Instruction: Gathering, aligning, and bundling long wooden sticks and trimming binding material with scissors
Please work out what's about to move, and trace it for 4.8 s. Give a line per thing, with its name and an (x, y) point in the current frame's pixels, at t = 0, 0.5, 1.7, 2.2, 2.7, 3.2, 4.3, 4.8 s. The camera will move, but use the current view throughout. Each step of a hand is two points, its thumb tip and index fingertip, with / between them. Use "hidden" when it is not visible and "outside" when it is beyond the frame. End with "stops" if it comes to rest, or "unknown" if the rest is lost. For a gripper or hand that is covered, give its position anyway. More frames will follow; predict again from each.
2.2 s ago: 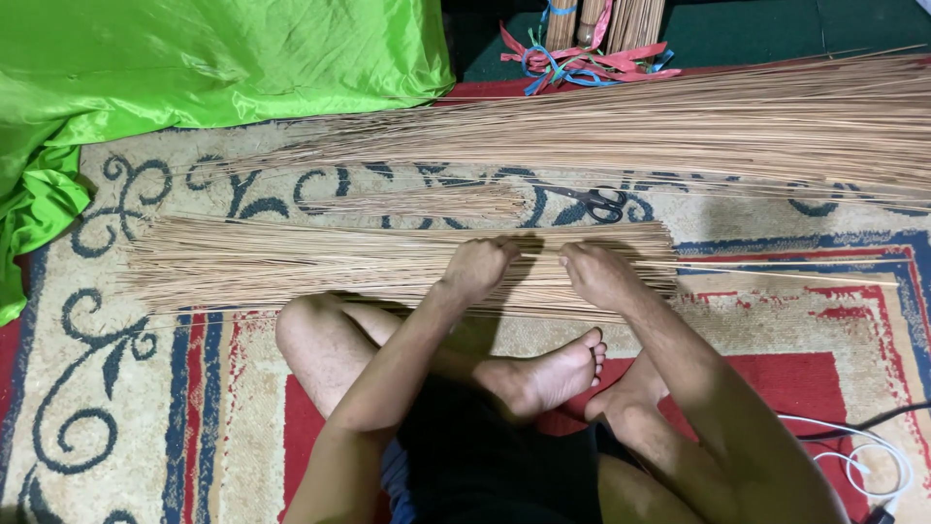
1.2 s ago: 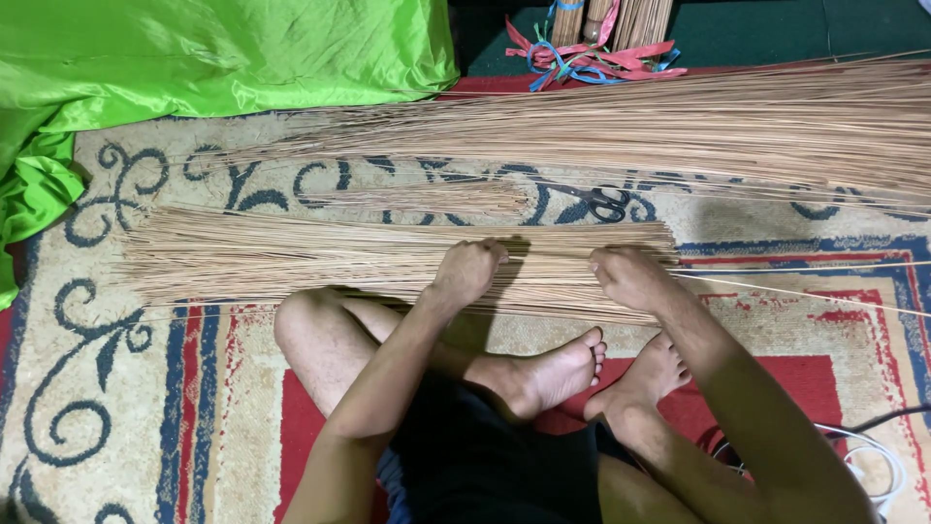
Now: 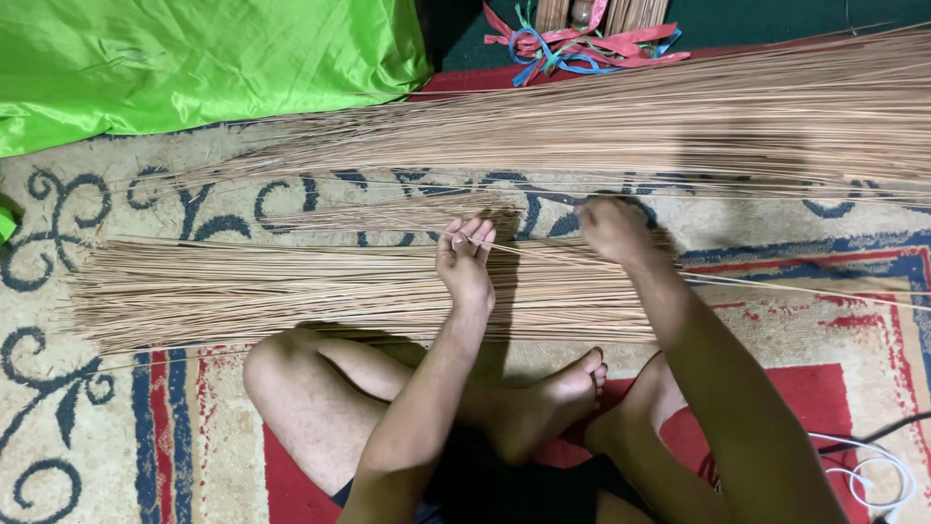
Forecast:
black-handled scissors: (573, 202) (579, 199) (486, 196) (486, 197) (478, 201) (465, 227) (562, 198) (571, 196)
few long thin sticks: (720, 282) (707, 277) (646, 287) (640, 284) (642, 291) (637, 289) (723, 294) (741, 307)
left hand: (456, 238)/(457, 223) (454, 238)/(457, 223) (474, 231)/(467, 213) (473, 231)/(471, 209) (476, 233)/(473, 212) (471, 250)/(470, 234) (464, 250)/(463, 236) (460, 251)/(459, 237)
right hand: (577, 219)/(580, 225) (597, 212)/(601, 197) (527, 205)/(549, 196) (511, 210)/(529, 188) (501, 221)/(514, 185) (487, 234)/(495, 208) (585, 222)/(589, 207) (608, 207)/(607, 200)

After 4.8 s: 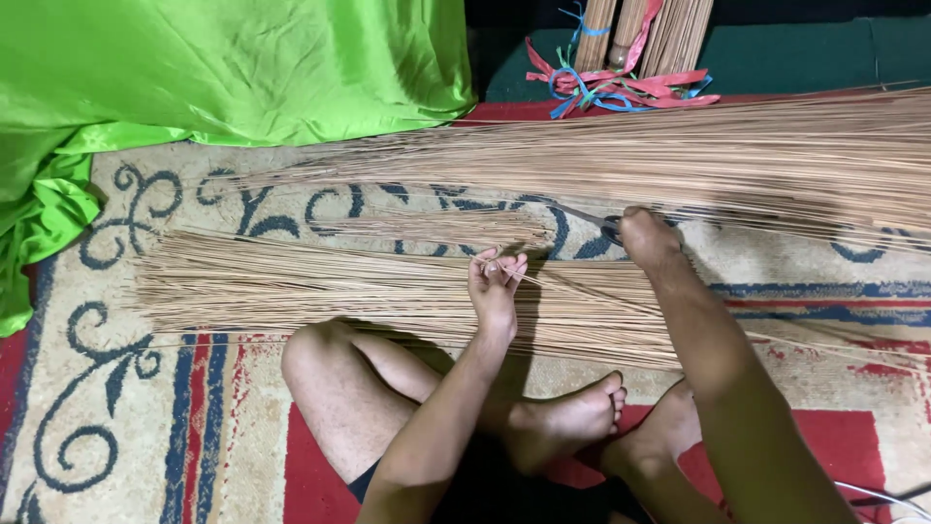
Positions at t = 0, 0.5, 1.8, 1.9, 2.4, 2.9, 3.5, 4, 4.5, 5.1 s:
few long thin sticks: (764, 336) (753, 335) (708, 323) (678, 318) (557, 299) (479, 289) (434, 295) hidden hidden hidden
left hand: (491, 265)/(491, 252) (466, 256)/(465, 244) (512, 309)/(521, 298) (523, 306)/(532, 294) (488, 309)/(492, 301) (461, 304)/(458, 298) (489, 310)/(502, 308) (514, 312)/(523, 306) (522, 309)/(520, 303) (532, 310)/(522, 280)
right hand: (635, 236)/(635, 229) (562, 283)/(553, 297) (559, 314)/(547, 307) (547, 314)/(539, 306) (569, 315)/(566, 311) (588, 305)/(587, 304) (580, 313)/(578, 308) (605, 309)/(604, 308) (605, 314)/(608, 309) (691, 293)/(708, 284)

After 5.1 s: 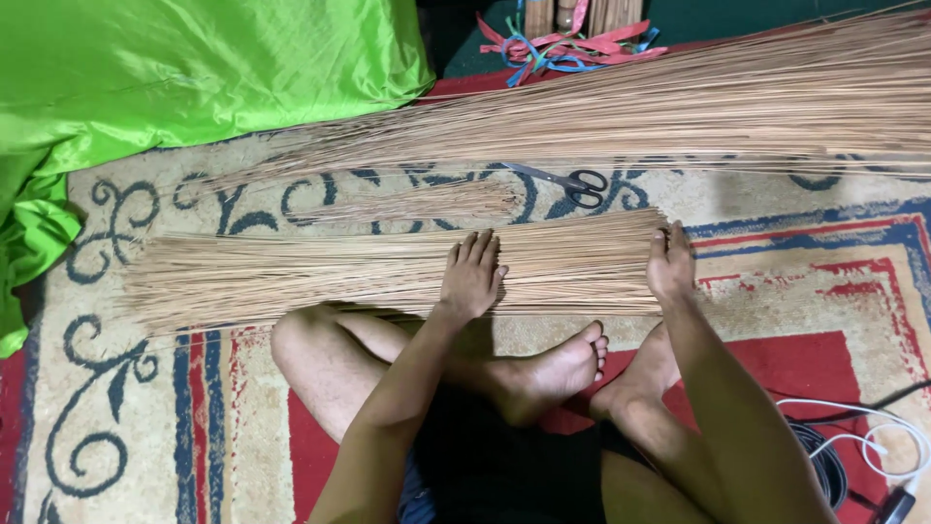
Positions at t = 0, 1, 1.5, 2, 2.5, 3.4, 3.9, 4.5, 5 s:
few long thin sticks: hidden hidden (509, 164) (516, 163) (528, 168) (535, 213) (527, 228) (499, 231) (438, 250)
left hand: (508, 268)/(496, 242) (427, 203)/(419, 187) (429, 181)/(429, 174) (439, 173)/(436, 173) (434, 170)/(439, 167) (441, 225)/(440, 224) (445, 243)/(446, 241) (450, 249)/(447, 249) (492, 254)/(491, 258)
right hand: (656, 233)/(673, 223) (491, 185)/(491, 177) (535, 180)/(531, 167) (535, 189)/(532, 172) (552, 196)/(549, 180) (542, 220)/(544, 216) (573, 237)/(574, 233) (565, 242)/(568, 238) (540, 252)/(544, 249)

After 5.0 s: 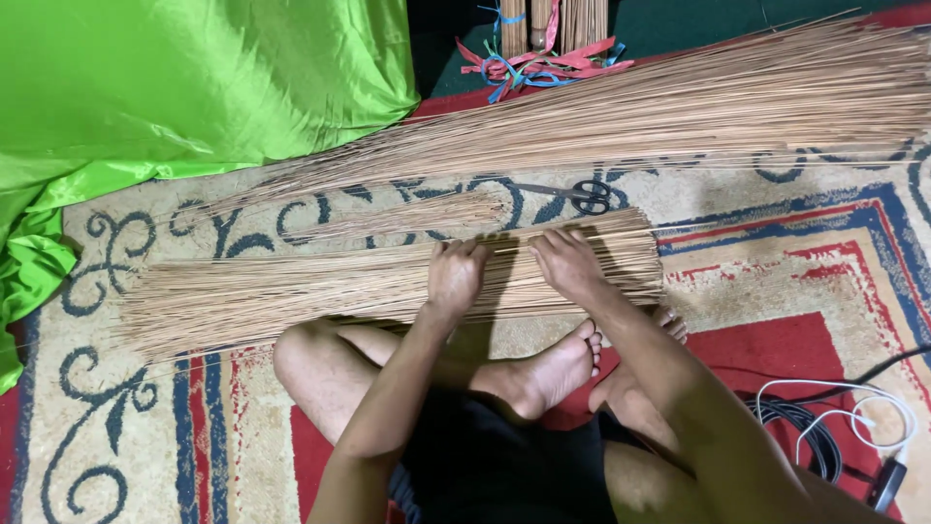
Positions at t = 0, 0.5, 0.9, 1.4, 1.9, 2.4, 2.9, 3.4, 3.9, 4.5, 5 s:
few long thin sticks: (436, 253) (395, 260) (387, 264) (392, 268) (388, 265) (380, 248) (373, 253) (371, 252) (370, 248) (376, 255) (432, 254)
left hand: (489, 254)/(488, 258) (494, 260)/(491, 259) (516, 259)/(517, 260) (539, 262)/(537, 263) (538, 264)/(540, 263) (534, 243)/(532, 245) (526, 237)/(528, 239) (523, 235)/(525, 236) (529, 228)/(527, 237) (540, 259)/(536, 262) (509, 263)/(511, 267)
right hand: (534, 250)/(538, 246) (547, 254)/(547, 249) (607, 250)/(605, 244) (649, 258)/(645, 250) (647, 257)/(644, 250) (655, 227)/(654, 213) (647, 205)/(657, 192) (650, 202)/(657, 191) (658, 202)/(666, 190) (565, 256)/(559, 257) (567, 262)/(554, 256)

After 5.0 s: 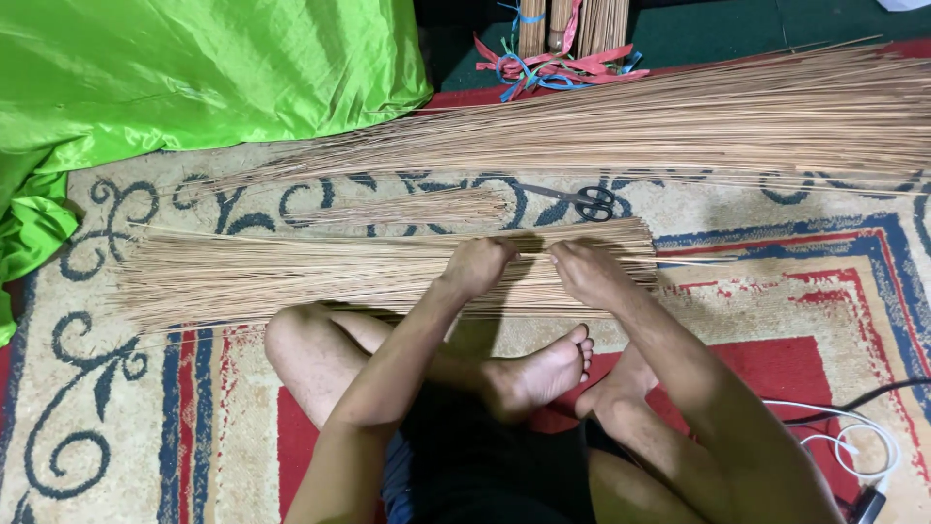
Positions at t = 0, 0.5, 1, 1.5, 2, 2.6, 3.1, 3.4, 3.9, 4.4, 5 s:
black-handled scissors: (573, 198) (573, 198) (573, 198) (573, 198) (573, 198) (573, 198) (573, 198) (573, 198) (581, 199) (578, 189) (511, 189)
few long thin sticks: (429, 247) (476, 247) (554, 254) (608, 269) (655, 267) (689, 282) (708, 287) (693, 280) (693, 265) (642, 257) (629, 256)
left hand: (505, 263)/(507, 267) (475, 260)/(478, 259) (484, 268)/(493, 265) (502, 272)/(513, 271) (474, 273)/(481, 269) (472, 275)/(477, 272) (481, 275)/(477, 267) (460, 240)/(457, 223) (468, 236)/(464, 225) (468, 230)/(465, 219) (470, 223)/(470, 212)
right hand: (562, 267)/(550, 260) (592, 261)/(587, 257) (571, 268)/(564, 263) (539, 275)/(531, 270) (582, 276)/(573, 274) (550, 279)/(546, 281) (510, 266)/(506, 270) (513, 255)/(509, 262) (596, 211)/(602, 201) (601, 209)/(606, 198) (530, 207)/(543, 188)

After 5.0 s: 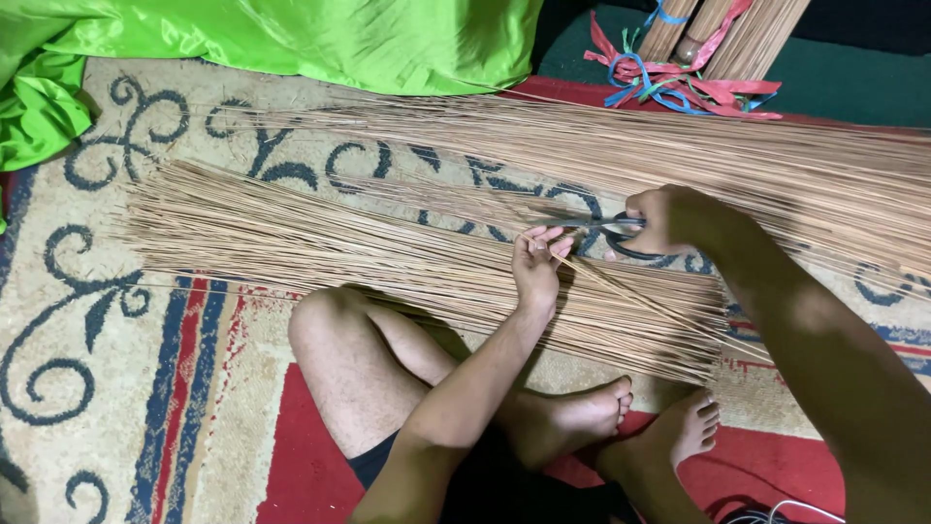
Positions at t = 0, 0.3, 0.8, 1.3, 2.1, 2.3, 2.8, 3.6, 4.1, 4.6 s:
black-handled scissors: (599, 223) (582, 222) (579, 219) (570, 224) (633, 213) (641, 228) stops
few long thin sticks: (713, 335) (704, 329) (703, 329) (703, 328) (726, 334) (814, 364) (797, 359) (776, 371) (703, 334) (596, 299)
left hand: (536, 242)/(540, 229) (540, 239)/(542, 226) (545, 237)/(550, 224) (545, 245)/(549, 233) (538, 247)/(541, 235) (534, 247)/(538, 235) (525, 239)/(529, 225) (556, 301)/(570, 288) (513, 293)/(516, 284) (516, 290)/(514, 283)
right hand: (619, 251)/(635, 231) (605, 240)/(621, 231) (597, 235)/(611, 223) (588, 246)/(595, 222) (646, 237)/(651, 227) (663, 255)/(668, 237) (617, 269)/(611, 270) (576, 305)/(567, 299) (624, 318)/(619, 313) (615, 314)/(615, 315)

